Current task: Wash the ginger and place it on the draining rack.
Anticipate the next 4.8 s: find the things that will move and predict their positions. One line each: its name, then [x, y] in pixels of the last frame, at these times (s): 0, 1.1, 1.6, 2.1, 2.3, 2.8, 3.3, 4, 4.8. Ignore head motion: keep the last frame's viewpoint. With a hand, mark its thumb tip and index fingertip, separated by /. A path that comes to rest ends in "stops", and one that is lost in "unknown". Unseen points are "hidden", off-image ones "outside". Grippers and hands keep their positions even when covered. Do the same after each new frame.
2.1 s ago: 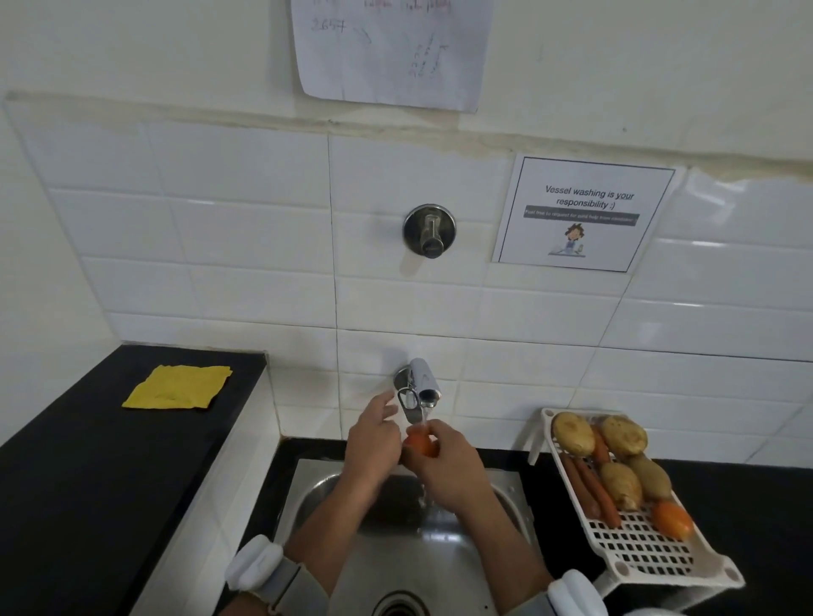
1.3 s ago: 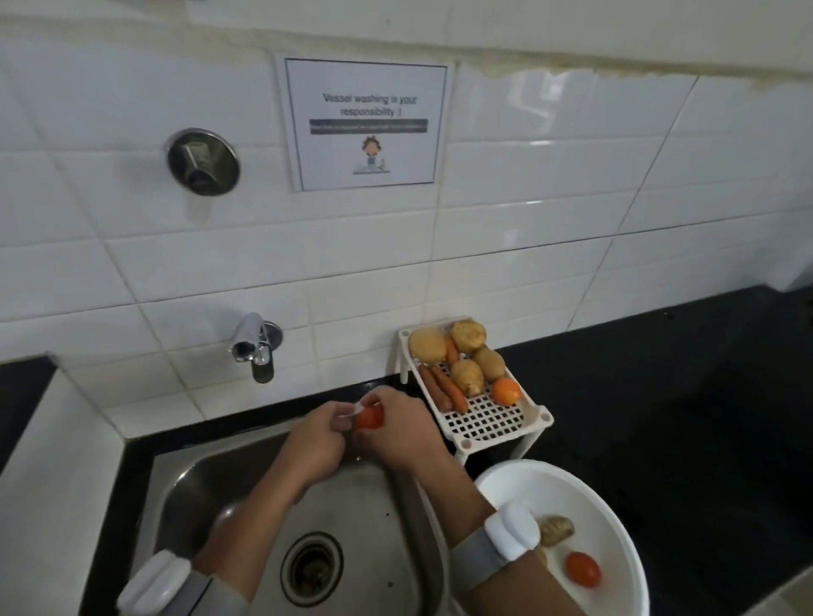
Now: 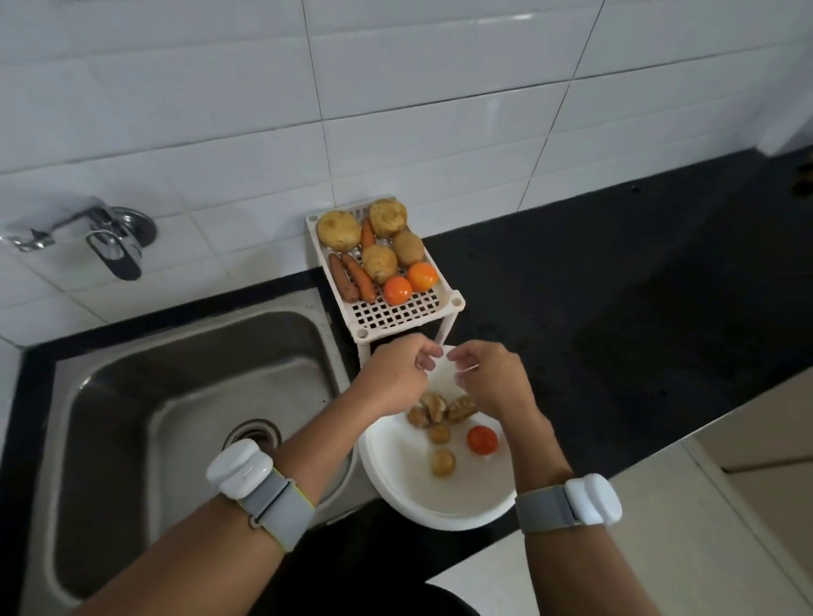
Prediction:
elongated ginger piece: [462, 408] [326, 373] [148, 369] [130, 329] [133, 316] [129, 305] hidden hidden hidden
left hand: [414, 370]/[439, 351] [328, 343]/[336, 353] [142, 336]/[151, 345] [120, 304]/[133, 306] [126, 292]/[135, 297] [116, 281]/[127, 285] [90, 296]/[124, 293] [60, 259]/[117, 283] [109, 294]/[116, 322]
right hand: [464, 374]/[450, 356] [361, 322]/[344, 325] [104, 245]/[104, 222] [97, 246]/[72, 256] [93, 246]/[71, 259] [116, 249]/[110, 240] [80, 264]/[84, 287] [58, 263]/[92, 279] [68, 269]/[102, 294]

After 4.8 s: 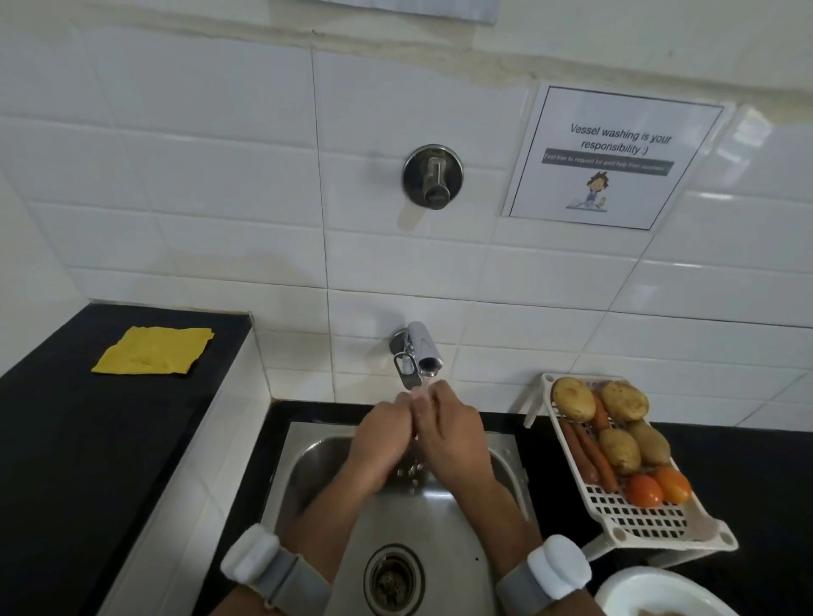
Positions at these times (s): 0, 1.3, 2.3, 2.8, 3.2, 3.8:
elongated ginger piece: hidden [440, 465] [612, 508] stops
left hand: [416, 409]/[412, 435] [434, 489]/[453, 485] [601, 506]/[619, 477] [679, 528]/[708, 495] outside/[683, 590] [666, 609]/[663, 589]
right hand: [418, 388]/[421, 410] [459, 481]/[455, 455] [628, 507]/[629, 494] [709, 540]/[691, 522] outside/[682, 598] outside

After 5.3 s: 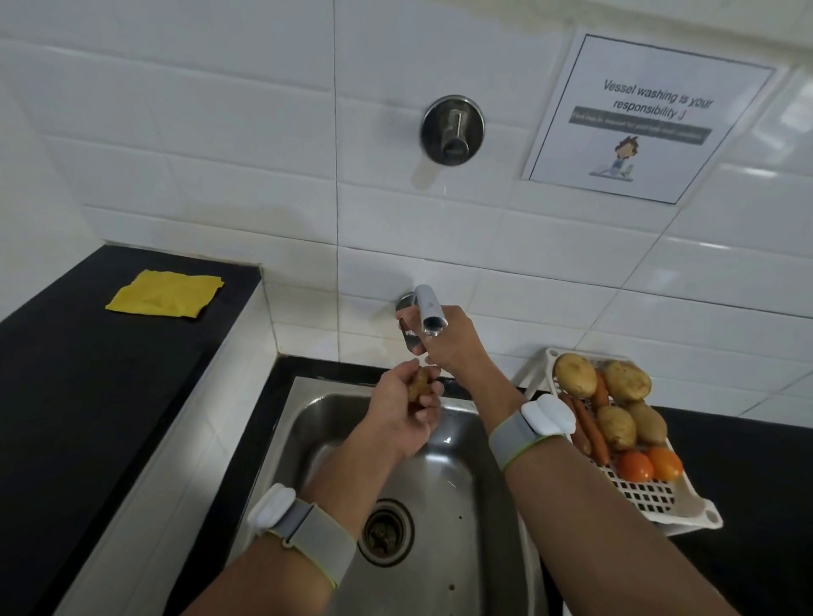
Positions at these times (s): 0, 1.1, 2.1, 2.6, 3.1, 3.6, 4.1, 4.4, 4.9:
knobby ginger piece: [418, 385] hidden hidden hidden [432, 384] [500, 439] [627, 482] [632, 486] [632, 486]
left hand: [422, 367]/[438, 378] [406, 362]/[423, 367] [409, 339]/[425, 373] [424, 341]/[401, 370] [421, 349]/[428, 343] [464, 428]/[466, 401] [606, 484]/[623, 444] [648, 505]/[676, 483] [626, 600]/[651, 586]
right hand: [407, 311]/[403, 323] [415, 329]/[394, 358] [434, 335]/[430, 357] [431, 339]/[411, 384] [427, 393]/[425, 371] [498, 448]/[507, 427] [661, 500]/[640, 475] [714, 530]/[702, 510] outside

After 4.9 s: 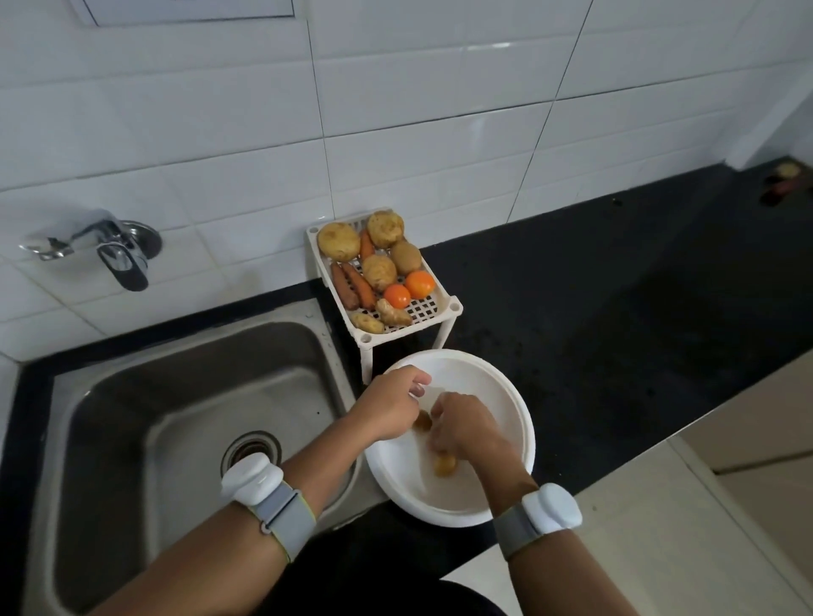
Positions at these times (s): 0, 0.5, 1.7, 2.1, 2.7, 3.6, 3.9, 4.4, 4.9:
pair of small ginger pieces: [424, 420] [403, 403] [99, 365] [125, 332] [133, 391] [175, 375] [178, 373] [181, 370] [185, 367]
chrome tap lever: [123, 265] [123, 265] [98, 267] [95, 270] [84, 269] [84, 269] [84, 269] [88, 270] [122, 268]
left hand: [404, 401]/[426, 381] [380, 386]/[401, 373] [129, 335]/[131, 342] [147, 320]/[137, 312] [87, 349]/[110, 356] [160, 358]/[173, 352] [142, 344]/[168, 350] [150, 344]/[176, 345] [153, 337]/[179, 339]
right hand: [437, 440]/[435, 413] [399, 412]/[396, 397] [99, 250]/[80, 255] [98, 268]/[117, 270] [142, 375]/[126, 387] [155, 343]/[136, 332] [111, 262]/[106, 252] [94, 261]/[115, 263] [164, 287]/[173, 319]

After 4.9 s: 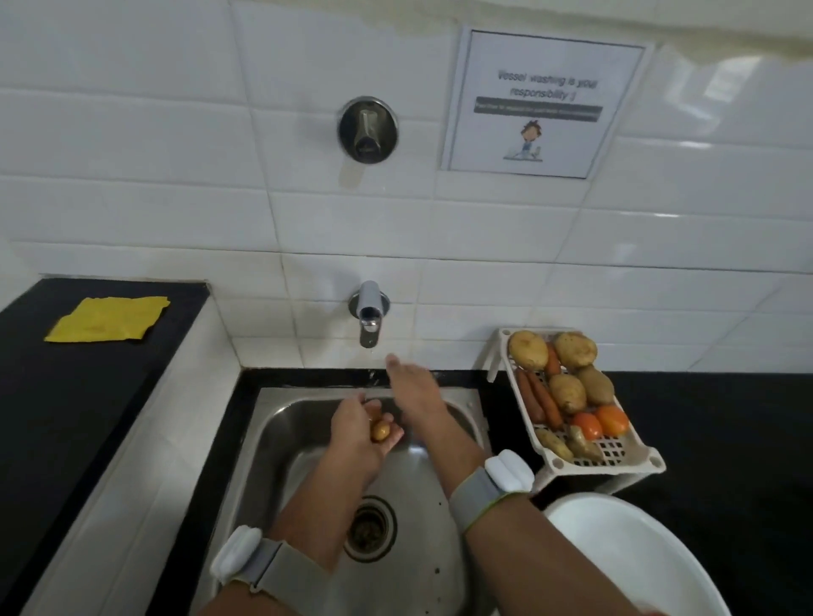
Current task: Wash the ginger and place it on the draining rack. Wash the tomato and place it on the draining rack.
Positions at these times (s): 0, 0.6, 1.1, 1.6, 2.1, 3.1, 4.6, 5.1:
pair of small ginger pieces: [379, 425] [508, 431] [624, 436] [614, 442] stops
red tomato: hidden outside outside outside outside [457, 459] [370, 369] [348, 412]
left hand: [370, 393]/[388, 402] [433, 385]/[425, 395] [577, 372]/[583, 397] [616, 412]/[627, 433] [626, 547]/[629, 550] [459, 439]/[470, 448] [370, 351]/[380, 362] [324, 371]/[336, 400]
right hand: [392, 353]/[384, 380] [442, 459]/[434, 457] [639, 395]/[626, 410] [682, 432]/[657, 442] outside/[637, 574] [485, 404]/[478, 410] [379, 328]/[372, 336] [336, 399]/[330, 401]

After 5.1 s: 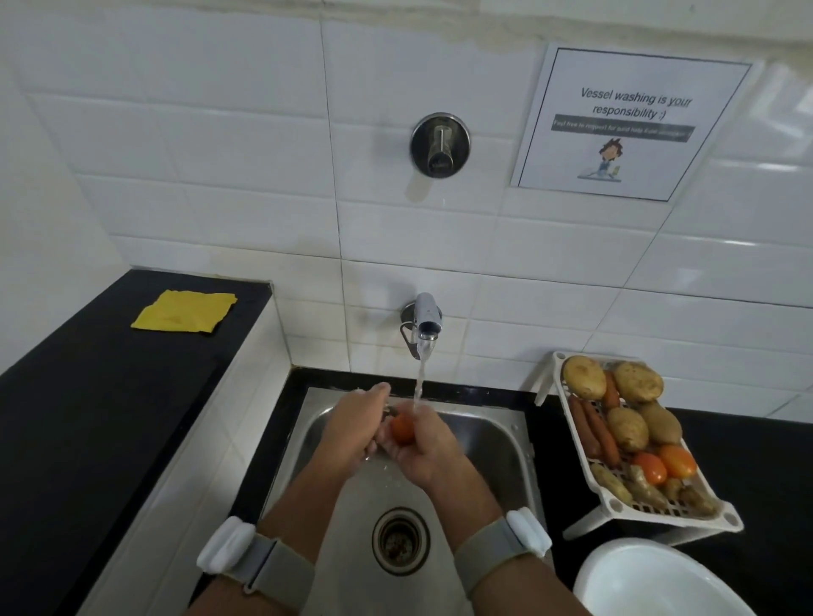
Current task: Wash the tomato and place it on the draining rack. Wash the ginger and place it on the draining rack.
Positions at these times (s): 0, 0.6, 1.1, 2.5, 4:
red tomato: [403, 427] [388, 427] [424, 397] hidden [611, 455]
round yellowish ginger piece: outside outside outside outside [397, 405]
chrome tap lever: [410, 339] [410, 339] [420, 345] [446, 352] [409, 335]
left hand: [382, 383]/[392, 413] [377, 370]/[394, 385] [398, 308]/[420, 324] [648, 453]/[664, 486] [403, 387]/[419, 401]
right hand: [391, 411]/[384, 412] [386, 411]/[381, 412] [409, 415]/[415, 394] [671, 577]/[669, 567] [414, 326]/[407, 329]

